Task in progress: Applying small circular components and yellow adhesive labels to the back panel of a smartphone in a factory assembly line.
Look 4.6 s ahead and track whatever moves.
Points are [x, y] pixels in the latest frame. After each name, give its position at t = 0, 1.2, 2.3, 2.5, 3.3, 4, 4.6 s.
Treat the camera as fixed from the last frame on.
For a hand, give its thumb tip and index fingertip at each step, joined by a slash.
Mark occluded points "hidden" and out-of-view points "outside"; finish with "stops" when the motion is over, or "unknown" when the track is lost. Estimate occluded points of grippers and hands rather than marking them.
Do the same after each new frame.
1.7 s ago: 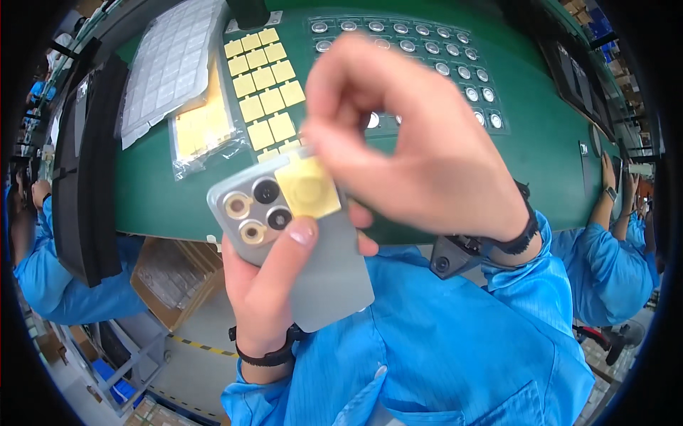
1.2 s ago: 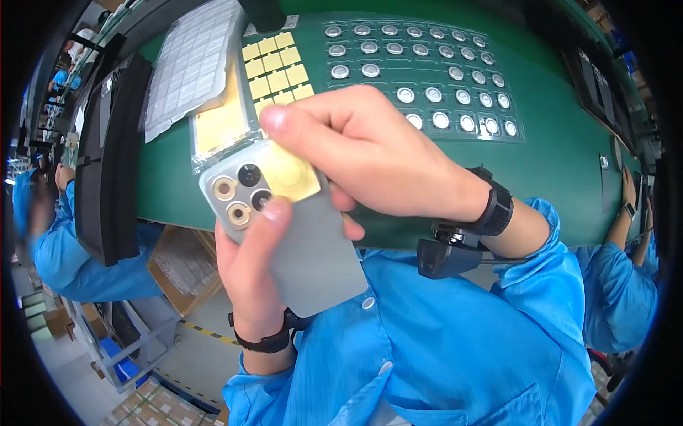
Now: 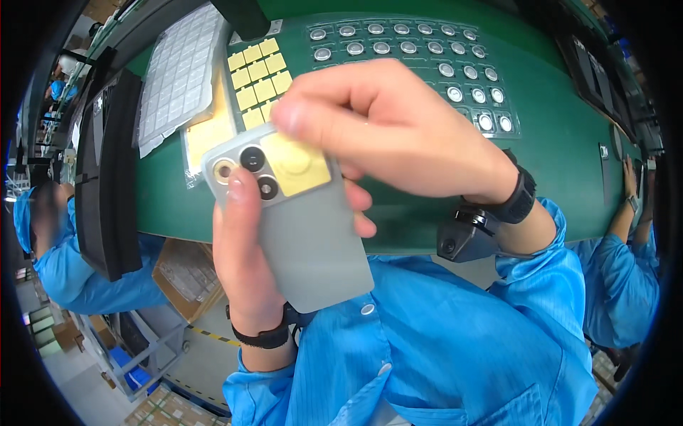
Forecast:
yellow adhesive label: [297, 163] [294, 182] [296, 186] [296, 186] [295, 178] [279, 170] [278, 176]
left hand: [214, 162]/[309, 139] [225, 193]/[302, 153] [226, 197]/[308, 155] [229, 194]/[304, 153] [232, 185]/[302, 150] [214, 185]/[295, 146] unknown
right hand: [289, 155]/[279, 143] [276, 148]/[291, 172] [276, 159]/[305, 182] [279, 160]/[308, 177] [286, 160]/[304, 173] [278, 150]/[280, 160] [271, 157]/[283, 168]

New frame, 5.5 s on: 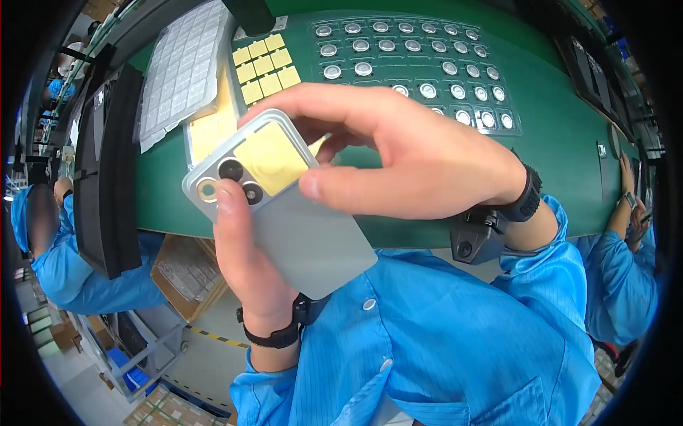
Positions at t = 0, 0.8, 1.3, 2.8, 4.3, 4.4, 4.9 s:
phone back panel, pale blue outside and black inside: [284, 208] [287, 200] [304, 190] [300, 190] [288, 191] [286, 194] [294, 210]
yellow adhesive label: [271, 158] [278, 146] [293, 129] [293, 136] [258, 133] [252, 134] [272, 145]
left hand: [206, 188]/[258, 136] [201, 161]/[277, 129] [226, 147]/[277, 113] [198, 163]/[285, 115] [192, 175]/[233, 128] [183, 182]/[228, 135] [194, 202]/[233, 145]
right hand: [311, 177]/[258, 125] [293, 140]/[266, 122] [301, 117]/[291, 90] [310, 93]/[291, 95] [283, 177]/[279, 153] [280, 180]/[272, 149] [259, 188]/[253, 152]

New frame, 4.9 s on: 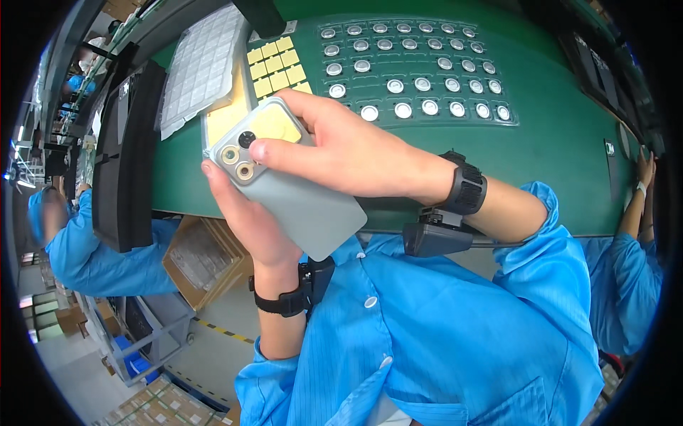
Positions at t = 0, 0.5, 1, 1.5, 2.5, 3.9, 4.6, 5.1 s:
phone back panel, pale blue outside and black inside: [290, 181] [289, 182] [294, 183] [301, 162] [321, 128] [257, 170] [106, 96] hidden
yellow adhesive label: [275, 125] [273, 134] [281, 137] [296, 121] hidden [254, 119] hidden hidden
left hand: [204, 169]/[241, 124] [205, 167]/[250, 126] [220, 172]/[253, 135] [227, 142]/[265, 109] [276, 101]/[284, 86] [206, 144]/[256, 113] [126, 94]/[119, 93] [106, 110]/[101, 107]
right hand: [257, 154]/[258, 129] [269, 99]/[272, 138] [279, 150]/[263, 141] [299, 90]/[295, 118] [344, 137]/[320, 140] [390, 152]/[373, 157] [471, 192]/[460, 191] [443, 175]/[442, 171]

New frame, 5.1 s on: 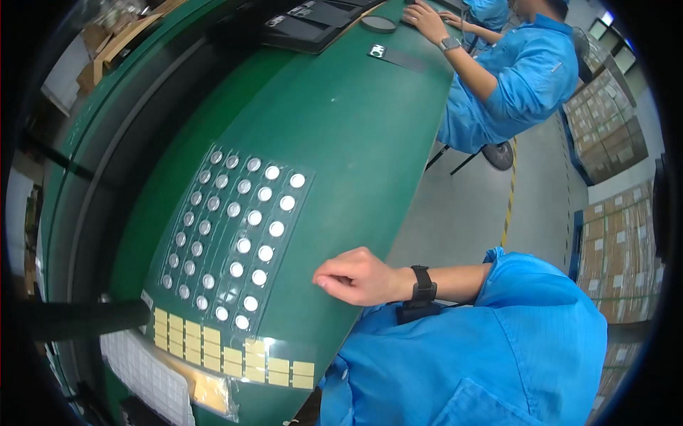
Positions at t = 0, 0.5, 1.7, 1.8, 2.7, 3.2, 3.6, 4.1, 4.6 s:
phone back panel, pale blue outside and black inside: [397, 58] [386, 54] [293, 369] [293, 368] [271, 405] [260, 386] [259, 393] [257, 396] [266, 406]
small round silver component: [205, 227] [205, 227] [206, 214] [206, 213] [238, 400] [217, 387] [216, 394] [216, 401] [222, 408]
right hand: [323, 275]/[321, 273] [370, 58]/[377, 37] [210, 218]/[200, 210] [213, 218]/[203, 209] [235, 393]/[235, 389] [211, 376]/[207, 379] [214, 384]/[204, 384] [213, 394]/[204, 388] [222, 399]/[217, 396]

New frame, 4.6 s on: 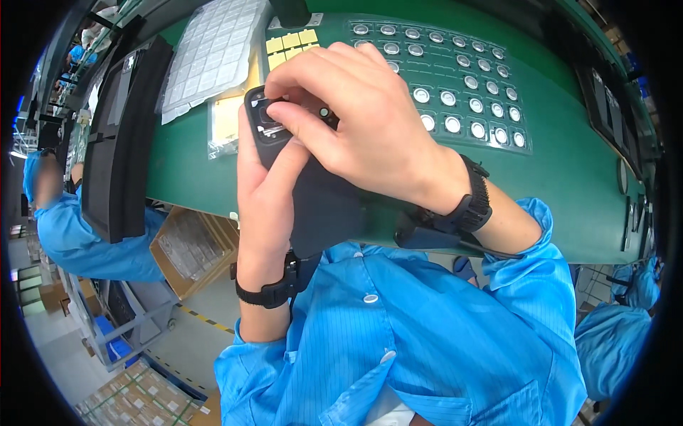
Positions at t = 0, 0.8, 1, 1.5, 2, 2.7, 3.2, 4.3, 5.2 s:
phone back panel, pale blue outside and black inside: [312, 176] [306, 178] [311, 175] [313, 185] [303, 155] [261, 155] [366, 210] [292, 201] [266, 197]
small round silver component: [269, 113] [270, 125] [277, 124] [270, 134] [266, 118] [272, 112] [370, 166] [288, 159] [245, 154]
left hand: [304, 132]/[287, 91] [257, 134]/[269, 99] [260, 129]/[285, 100] [223, 149]/[282, 124] [223, 150]/[258, 93] [277, 155]/[207, 110] [364, 187]/[374, 162] [276, 176]/[291, 150] [242, 171]/[252, 143]
right hand: [284, 111]/[288, 102] [285, 117]/[281, 91] [289, 114]/[274, 107] [280, 139]/[274, 123] [279, 118]/[290, 53] [286, 104]/[282, 113] [379, 170]/[378, 182] [296, 162]/[303, 157] [358, 176]/[356, 153]

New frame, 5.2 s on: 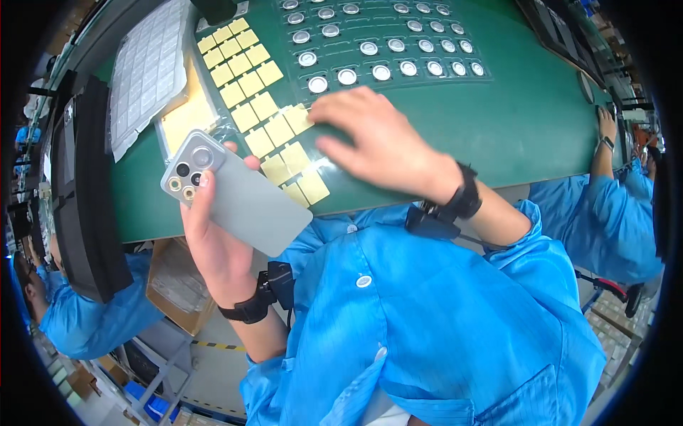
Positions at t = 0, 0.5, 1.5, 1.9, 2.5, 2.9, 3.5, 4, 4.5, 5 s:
phone back panel, pale blue outside and black inside: [237, 195] [257, 181] [260, 181] [258, 180] [254, 180] [249, 194] [253, 176] [253, 166] stops
small round silver component: [202, 157] [231, 137] [231, 134] [226, 136] [221, 136] hidden hidden hidden hidden hidden
yellow adhesive label: [298, 118] [287, 145] [290, 141] [289, 144] [288, 154] [214, 152] [220, 119] [234, 109] [225, 112] [227, 107]
left hand: [203, 174]/[206, 144] [231, 155]/[237, 121] [228, 156]/[240, 119] [224, 157]/[240, 121] [219, 155]/[237, 119] [199, 176]/[230, 117] [167, 136]/[228, 93] [176, 117]/[237, 88] [203, 123]/[226, 103] [229, 126]/[215, 102]
right hand: [326, 143]/[317, 121] [301, 137]/[285, 124] [300, 136]/[304, 124] [300, 135]/[301, 128] [306, 149]/[306, 142] [252, 121]/[249, 96] [246, 96]/[240, 75] [253, 93]/[245, 72] [241, 101]/[234, 76] [235, 105]/[227, 75]

